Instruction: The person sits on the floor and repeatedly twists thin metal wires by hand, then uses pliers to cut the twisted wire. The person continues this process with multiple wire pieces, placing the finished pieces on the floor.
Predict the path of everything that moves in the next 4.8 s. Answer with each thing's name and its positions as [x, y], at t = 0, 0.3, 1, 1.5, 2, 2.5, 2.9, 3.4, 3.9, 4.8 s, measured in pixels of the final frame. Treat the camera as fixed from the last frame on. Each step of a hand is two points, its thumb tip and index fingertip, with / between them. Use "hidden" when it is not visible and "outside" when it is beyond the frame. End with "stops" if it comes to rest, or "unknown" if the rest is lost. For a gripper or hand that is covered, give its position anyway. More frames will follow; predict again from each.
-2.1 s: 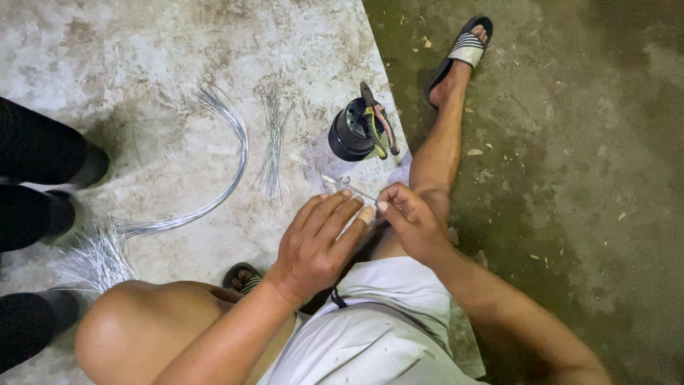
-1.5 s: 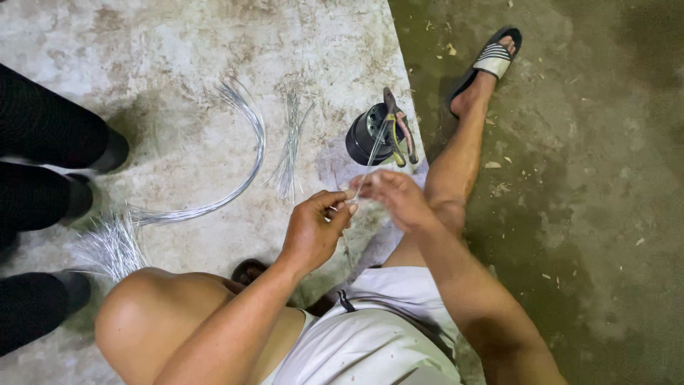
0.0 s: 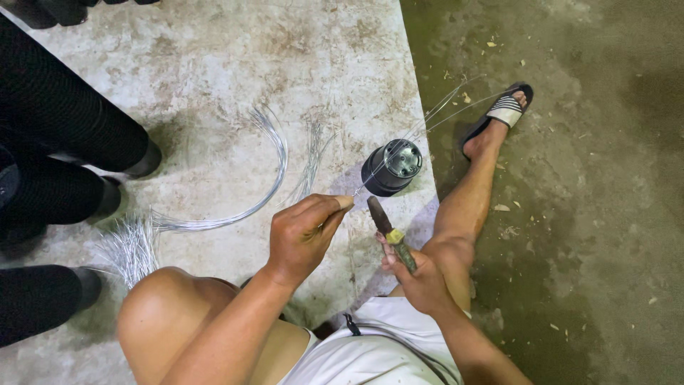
pliers with yellow and pink handles: [392, 234] [391, 241] [383, 246] [386, 242] [381, 249] stops
twisted wire hanger with hook: [383, 167] [385, 179] [388, 186] [389, 183] [387, 190] [390, 194] stops
left hand: [343, 209]/[345, 200] [346, 218]/[354, 209] [356, 221]/[351, 212] [353, 218]/[347, 215] [352, 223]/[342, 224] [351, 224]/[345, 225] [353, 225]/[349, 224] [354, 223]/[354, 221] [353, 219]/[358, 221] [352, 217]/[357, 223]
right hand: [390, 261]/[383, 253] [391, 273]/[380, 266] [383, 272]/[384, 270] [384, 272]/[377, 267] [383, 276]/[381, 269] [381, 275]/[379, 268] [382, 276]/[371, 271] [380, 275]/[372, 265] [383, 273]/[376, 263] [380, 274]/[370, 262]

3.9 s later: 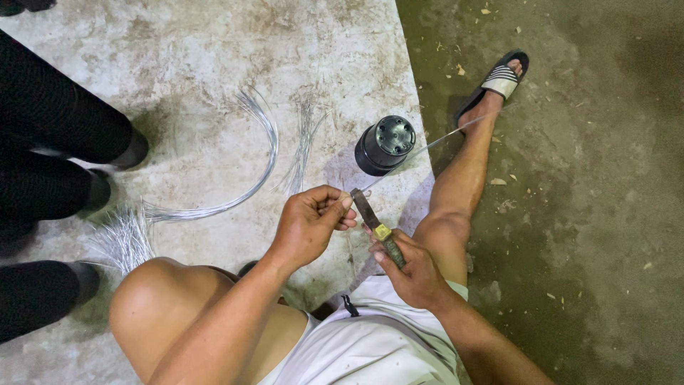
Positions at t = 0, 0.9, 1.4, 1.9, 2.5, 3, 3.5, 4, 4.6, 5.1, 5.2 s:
left hand: [346, 201]/[352, 203] [345, 199]/[351, 205] [346, 203]/[353, 207] [353, 214]/[348, 198] [341, 209]/[343, 205] [346, 203]/[349, 203] [347, 201]/[355, 208] [347, 204]/[348, 204] [347, 198]/[356, 209] stops

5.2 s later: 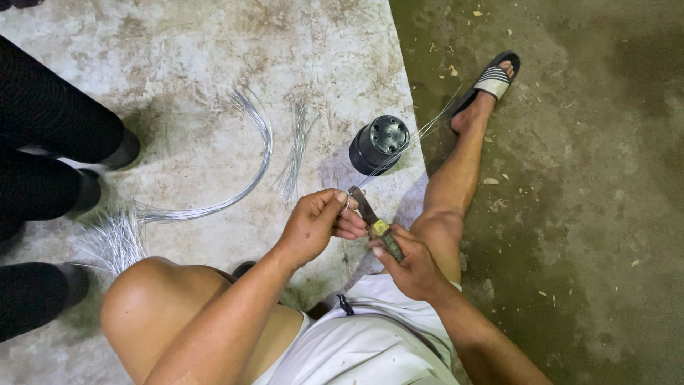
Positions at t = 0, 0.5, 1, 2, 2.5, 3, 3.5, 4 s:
pliers with yellow and pink handles: [377, 226] [379, 227] [380, 230] [385, 207] [390, 129] [394, 140] stops
twisted wire hanger with hook: [377, 168] [380, 170] [383, 172] [378, 163] [375, 148] [383, 162] [351, 204] [321, 198]
left hand: [343, 194]/[355, 211] [348, 200]/[356, 213] [344, 203]/[356, 213] [350, 202]/[361, 207] [348, 193]/[359, 194] [358, 197]/[365, 196] [348, 198]/[352, 184] [294, 153]/[305, 148]
right hand: [378, 251]/[373, 246] [380, 249]/[378, 245] [378, 251]/[375, 245] [385, 234]/[379, 225] [384, 149]/[399, 140] [387, 185]/[364, 181] [358, 215]/[355, 216] [357, 258]/[352, 257]

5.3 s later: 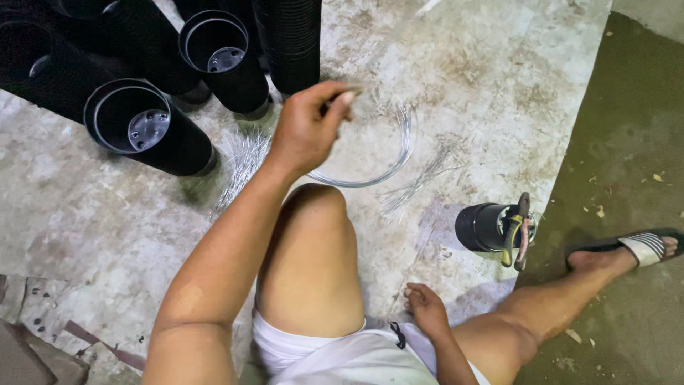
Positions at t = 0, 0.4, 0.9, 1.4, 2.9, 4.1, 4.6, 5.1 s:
twisted wire hanger with hook: [347, 102] [247, 166] hidden hidden hidden hidden hidden hidden
long thin metal wire: hidden hidden hidden hidden hidden [370, 183] [382, 136] [456, 118]
left hand: [352, 98]/[361, 89] [248, 164]/[240, 153] [331, 194]/[336, 180] [341, 189]/[345, 190] [348, 187]/[350, 179] [368, 182]/[367, 180] [382, 126]/[381, 127] [458, 109]/[458, 106]
right hand: [410, 294]/[406, 287] [399, 299]/[398, 298] [398, 303]/[400, 301] [397, 307]/[399, 306] [397, 299]/[397, 298] [400, 298]/[401, 298] [403, 299]/[405, 298] [415, 289]/[416, 284]

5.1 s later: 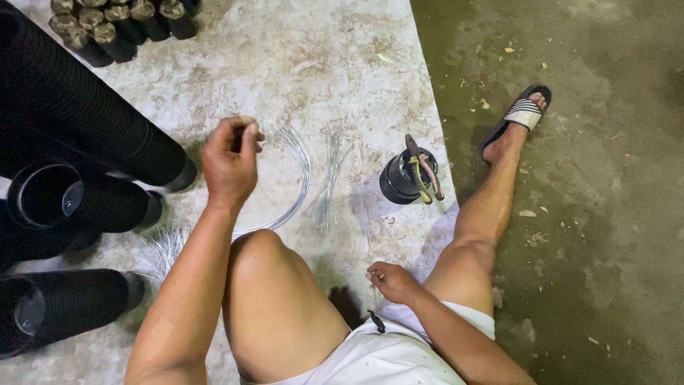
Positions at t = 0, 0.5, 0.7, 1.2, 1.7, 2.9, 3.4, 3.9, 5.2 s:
long thin metal wire: [260, 135] [457, 219] [509, 219] [485, 219] [341, 169] [376, 171] [375, 176] [333, 188] [363, 209]
left hand: [254, 127]/[254, 124] [407, 244]/[422, 231] [385, 223]/[401, 208] [300, 156]/[288, 133] [317, 150]/[331, 144] [366, 177]/[373, 174] [370, 182]/[374, 178] [329, 150]/[344, 148] [290, 158]/[303, 159]
right hand: [369, 276]/[368, 271] [469, 212]/[459, 200] [503, 216]/[506, 199] [477, 219]/[477, 205] [423, 233]/[418, 209] [391, 199]/[397, 177] [379, 185]/[384, 161] [339, 224]/[339, 213] [432, 238]/[439, 234]

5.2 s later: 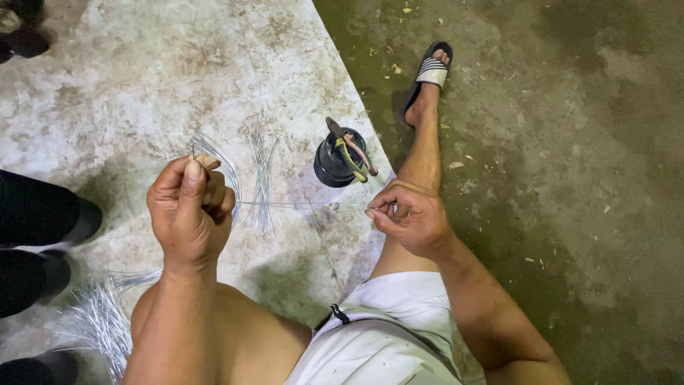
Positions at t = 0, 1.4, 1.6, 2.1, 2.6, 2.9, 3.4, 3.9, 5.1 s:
long thin metal wire: [294, 204] [339, 204] [336, 201] [339, 205] [340, 207] [339, 207] [345, 215] [342, 219] [341, 226]
left hand: [194, 171]/[210, 168] [334, 204]/[335, 205] [335, 203]/[334, 204] [338, 210]/[336, 211] [340, 214]/[335, 226] [342, 218]/[335, 229] [347, 232]/[340, 237] [346, 226]/[340, 240] [342, 226]/[340, 241]
right hand: [371, 214]/[376, 209] [351, 209]/[344, 208] [350, 208]/[347, 208] [349, 211]/[347, 211] [353, 220]/[352, 216] [356, 231]/[356, 218] [362, 228]/[360, 232] [359, 236]/[359, 224] [353, 237]/[354, 230]

